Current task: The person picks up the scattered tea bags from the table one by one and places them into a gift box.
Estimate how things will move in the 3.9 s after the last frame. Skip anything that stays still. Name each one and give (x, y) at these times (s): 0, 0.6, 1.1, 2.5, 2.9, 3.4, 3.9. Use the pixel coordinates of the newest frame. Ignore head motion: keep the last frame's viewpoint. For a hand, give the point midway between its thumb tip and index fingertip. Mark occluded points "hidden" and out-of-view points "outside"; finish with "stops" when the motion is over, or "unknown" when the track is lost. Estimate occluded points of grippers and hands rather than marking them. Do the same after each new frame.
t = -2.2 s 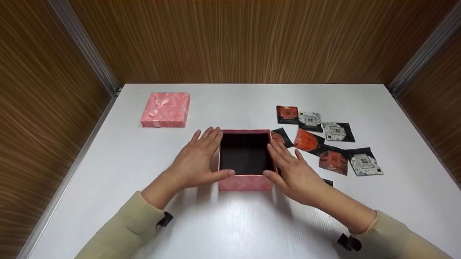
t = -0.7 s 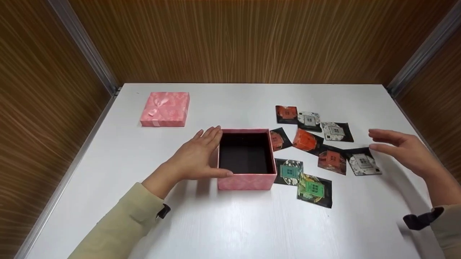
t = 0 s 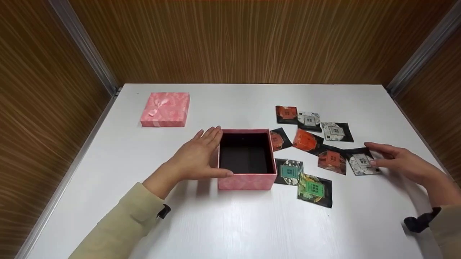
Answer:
white and black tea bag: (362, 161) (361, 161) (362, 160) (340, 127) (288, 126) (249, 140) (237, 152)
right hand: (369, 151) (365, 154) (366, 155) (346, 125) (297, 126) (255, 141) (242, 149)

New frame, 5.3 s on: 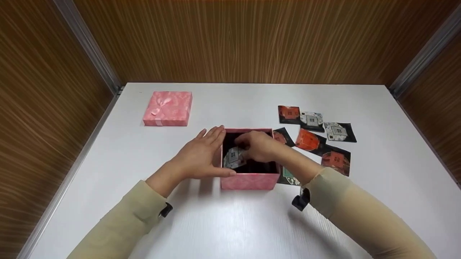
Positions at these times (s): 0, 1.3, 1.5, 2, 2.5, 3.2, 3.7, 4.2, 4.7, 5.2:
white and black tea bag: (339, 132) (339, 132) (339, 132) (339, 132) (339, 132) (344, 134) (349, 136) (346, 119) (314, 116) (292, 125)
right hand: (242, 148) (346, 107) (350, 113) (347, 121) (342, 124) (347, 127) (358, 128) (352, 112) (322, 111) (299, 118)

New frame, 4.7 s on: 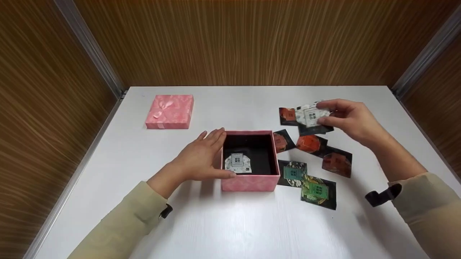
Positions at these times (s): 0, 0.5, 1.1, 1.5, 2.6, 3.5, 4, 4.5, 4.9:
white and black tea bag: (313, 117) (290, 126) (259, 141) (246, 147) (235, 152) (233, 155) (237, 159) stops
right hand: (322, 112) (298, 119) (269, 136) (254, 142) (242, 148) (242, 151) (249, 141) (299, 114) (332, 114)

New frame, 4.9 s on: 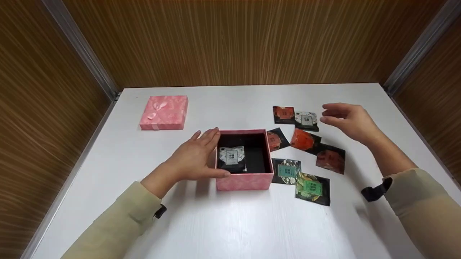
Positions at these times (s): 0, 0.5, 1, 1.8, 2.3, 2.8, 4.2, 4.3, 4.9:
white and black tea bag: (306, 121) (306, 121) (306, 121) (306, 119) (305, 121) (307, 121) (317, 124) (320, 124) (323, 113)
right hand: (324, 111) (338, 116) (326, 114) (314, 116) (311, 118) (312, 119) (323, 120) (326, 120) (328, 108)

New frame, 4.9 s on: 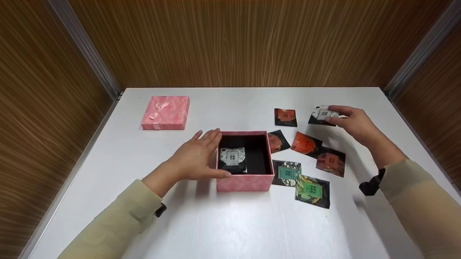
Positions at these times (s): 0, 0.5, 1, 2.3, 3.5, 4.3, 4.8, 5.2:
white and black tea bag: (324, 115) (298, 116) (272, 130) (232, 149) (229, 153) (233, 158) stops
right hand: (329, 111) (306, 113) (280, 127) (239, 149) (239, 155) (252, 138) (306, 118) (334, 130)

